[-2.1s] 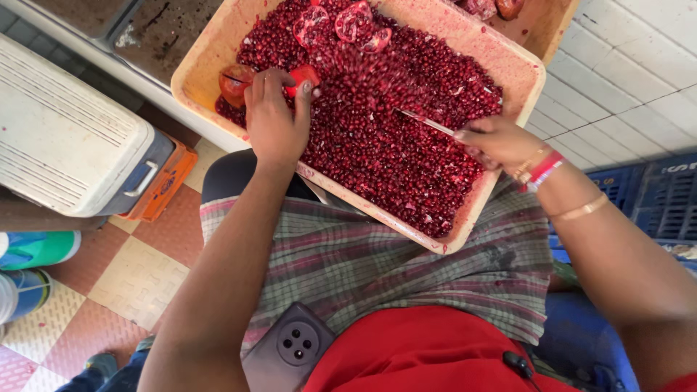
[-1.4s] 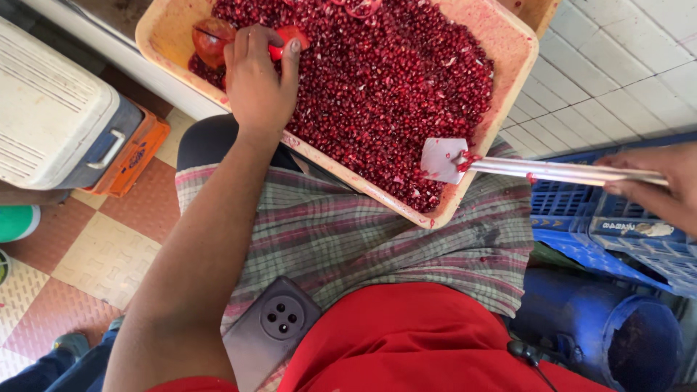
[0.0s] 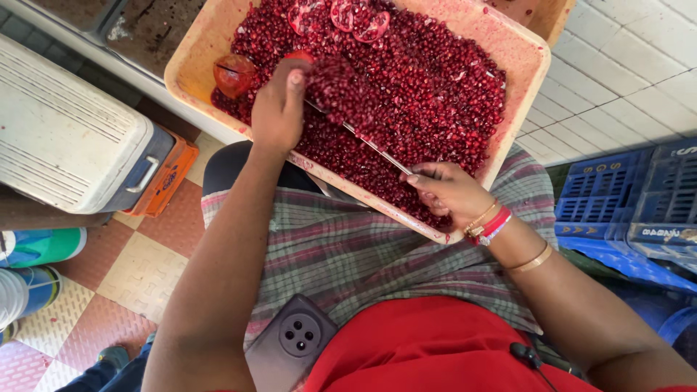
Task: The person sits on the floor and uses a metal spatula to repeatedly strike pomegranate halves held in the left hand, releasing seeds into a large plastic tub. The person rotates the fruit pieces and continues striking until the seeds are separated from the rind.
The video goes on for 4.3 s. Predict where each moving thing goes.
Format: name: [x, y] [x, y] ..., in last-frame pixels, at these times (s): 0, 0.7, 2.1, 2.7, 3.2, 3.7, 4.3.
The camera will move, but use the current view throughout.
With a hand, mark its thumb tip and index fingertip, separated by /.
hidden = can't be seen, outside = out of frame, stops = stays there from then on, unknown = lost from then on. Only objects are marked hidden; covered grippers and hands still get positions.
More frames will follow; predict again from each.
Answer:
metal spatula: [370, 145] [470, 101] [477, 144] outside [528, 109] [474, 124] [458, 78]
red pomegranate half: hidden hidden [349, 113] [404, 111] [412, 78] [437, 128] [435, 148]
left hand: [295, 73]/[304, 66] [297, 85]/[286, 77] [354, 122]/[346, 96] [410, 139]/[395, 104] [425, 97]/[407, 70] [438, 140]/[437, 104] [434, 167]/[415, 142]
right hand: [414, 178]/[407, 181] [507, 172]/[509, 182] [502, 224]/[492, 225] [639, 241]/[602, 235] [495, 169]/[498, 179] [437, 141]/[451, 111] [444, 168]/[455, 130]

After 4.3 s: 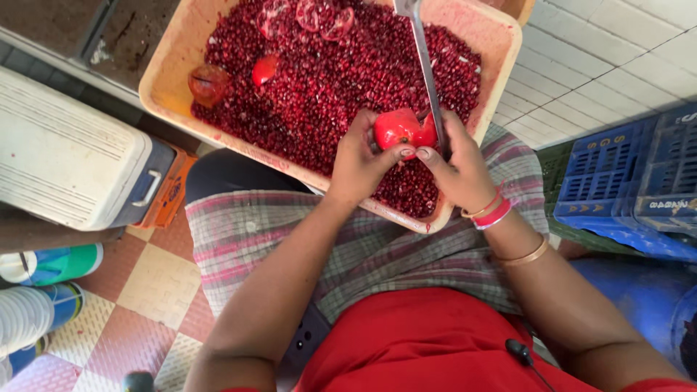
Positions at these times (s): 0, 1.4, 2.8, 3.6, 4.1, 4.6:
metal spatula: [423, 57] [476, 21] [392, 145] [421, 129] [440, 118] [466, 107]
red pomegranate half: [405, 131] [428, 109] [388, 152] stops
red pomegranate piece: hidden [383, 101] [331, 97] [348, 108] [353, 107] [363, 111]
left hand: [411, 151]/[390, 127] [401, 113]/[387, 76] [314, 98]/[349, 85] [305, 97]/[341, 87] [311, 96]/[343, 92] [336, 99]/[349, 93]
right hand: [419, 150]/[428, 111] [424, 119]/[449, 79] [464, 203]/[467, 209] [491, 205]/[484, 205] [484, 207]/[483, 205] [493, 207]/[490, 210]

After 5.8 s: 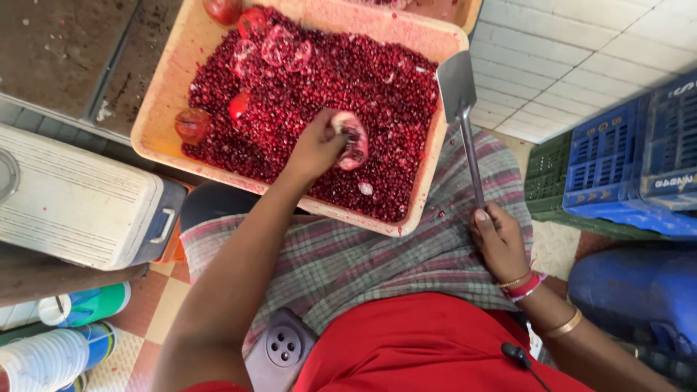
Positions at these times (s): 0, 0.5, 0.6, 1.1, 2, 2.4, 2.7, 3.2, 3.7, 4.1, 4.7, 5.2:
metal spatula: [466, 131] [370, 153] [386, 116] [375, 131] [356, 157] [375, 150] [368, 166] [376, 164] [384, 162] [401, 164] [478, 124] [473, 124]
red pomegranate half: [348, 139] [303, 121] [305, 130] [310, 135] [300, 118] [312, 139] [300, 135] [321, 124] [313, 127] [338, 144] hidden hidden
left hand: [345, 139]/[349, 119] [279, 119]/[307, 96] [262, 123]/[297, 100] [268, 131]/[294, 111] [275, 125]/[299, 111] [274, 125]/[298, 119] [278, 126]/[304, 118] [290, 125]/[300, 116] [298, 120]/[304, 112] [311, 135]/[341, 125] [294, 125]/[292, 113] [360, 187]/[369, 178]
right hand: [477, 212]/[477, 230] [438, 219]/[446, 225] [461, 212]/[458, 216] [449, 207]/[447, 213] [435, 216]/[442, 218] [445, 213]/[453, 217] [448, 224]/[456, 227] [479, 214]/[475, 225] [455, 219]/[465, 227] [458, 224]/[469, 231] [487, 214]/[484, 232] [483, 210]/[482, 228]

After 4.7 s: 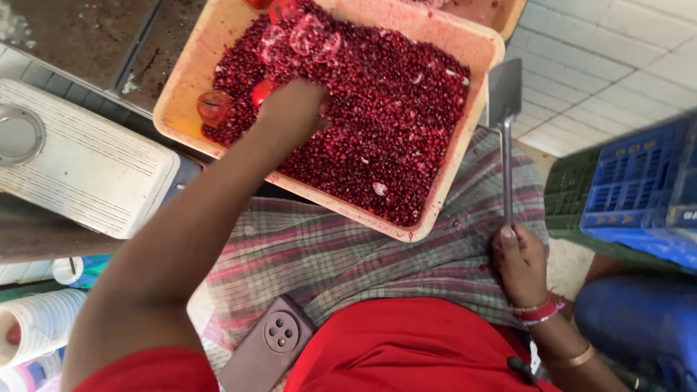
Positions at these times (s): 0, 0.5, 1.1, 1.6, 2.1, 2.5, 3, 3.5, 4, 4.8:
metal spatula: [506, 139] [501, 139] [503, 137] [494, 143] [499, 143] [639, 221] [389, 74] [354, 102] [384, 63] [358, 159]
red pomegranate half with crown: [262, 93] [262, 93] [262, 93] [273, 109] [319, 110] [329, 128] [376, 165] [374, 184] [364, 162] [291, 124]
left hand: [320, 124]/[320, 112] [379, 191]/[389, 183] [310, 31]/[305, 30] [274, 129]/[267, 89] [331, 148]/[306, 103] [324, 133]/[333, 113] [350, 150]/[389, 155] [388, 204]/[397, 157] [379, 170]/[366, 135] [282, 125]/[308, 99]
right hand: [506, 232]/[501, 249] [503, 227]/[500, 245] [501, 229]/[502, 245] [497, 231]/[497, 245] [507, 230]/[494, 228] [533, 231]/[517, 231] [404, 194]/[413, 151] [397, 199]/[393, 163] [385, 175]/[404, 146] [427, 221]/[438, 227]

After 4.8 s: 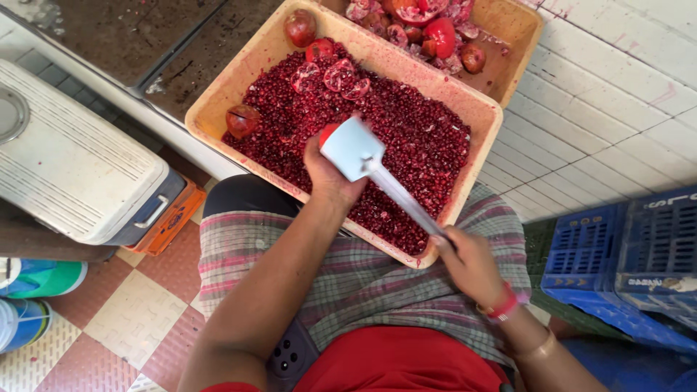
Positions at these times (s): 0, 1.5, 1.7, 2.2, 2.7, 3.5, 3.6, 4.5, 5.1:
metal spatula: [383, 177] [411, 171] [599, 225] [427, 171] [607, 254] [393, 188] [461, 158] [412, 189] [413, 190]
red pomegranate half with crown: [330, 135] [347, 151] [357, 147] [352, 152] [356, 148] [346, 141] [359, 156] [355, 157] [365, 156]
left hand: [316, 135]/[344, 117] [322, 138]/[351, 129] [325, 138]/[349, 132] [325, 141]/[354, 136] [332, 141]/[343, 131] [328, 141]/[350, 134] [329, 141]/[346, 134] [329, 143]/[359, 141] [334, 144]/[359, 142]
right hand: [439, 241]/[446, 249] [456, 250]/[461, 254] [501, 259]/[490, 259] [463, 255]/[463, 259] [524, 272]/[503, 269] [449, 260]/[457, 265] [474, 247]/[472, 259] [454, 262]/[465, 269] [504, 259]/[491, 267]

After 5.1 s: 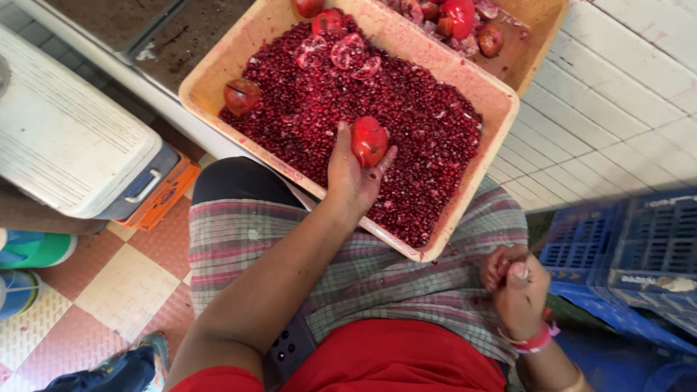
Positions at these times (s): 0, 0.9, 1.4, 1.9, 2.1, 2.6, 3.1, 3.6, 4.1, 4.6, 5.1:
metal spatula: [417, 178] [420, 179] [498, 181] [523, 182] [513, 179] [514, 183] [461, 147] [392, 101] [407, 87] hidden hidden
red pomegranate half with crown: [369, 142] [364, 150] [390, 165] hidden hidden hidden hidden hidden hidden hidden hidden
split red pomegranate half: [354, 56] [354, 56] [354, 56] [354, 56] [354, 56] [369, 66] [401, 135] [416, 173] [409, 152] [351, 141] [351, 135]
left hand: [337, 128]/[363, 126] [344, 135]/[369, 131] [365, 133]/[396, 133] [384, 12]/[372, 6] [331, 77]/[349, 51] [369, 72]/[370, 79] [397, 149]/[395, 113] [414, 194]/[422, 156] [411, 173]/[400, 132] [313, 116]/[357, 109] [316, 123]/[349, 116]
right hand: [510, 254]/[495, 260] [466, 256]/[474, 265] [503, 259]/[499, 277] [504, 262]/[498, 275] [501, 260]/[493, 272] [501, 262]/[493, 275] [476, 240]/[471, 233] [420, 201]/[429, 190] [419, 176]/[437, 175] [509, 215]/[492, 216] [506, 257]/[489, 253]

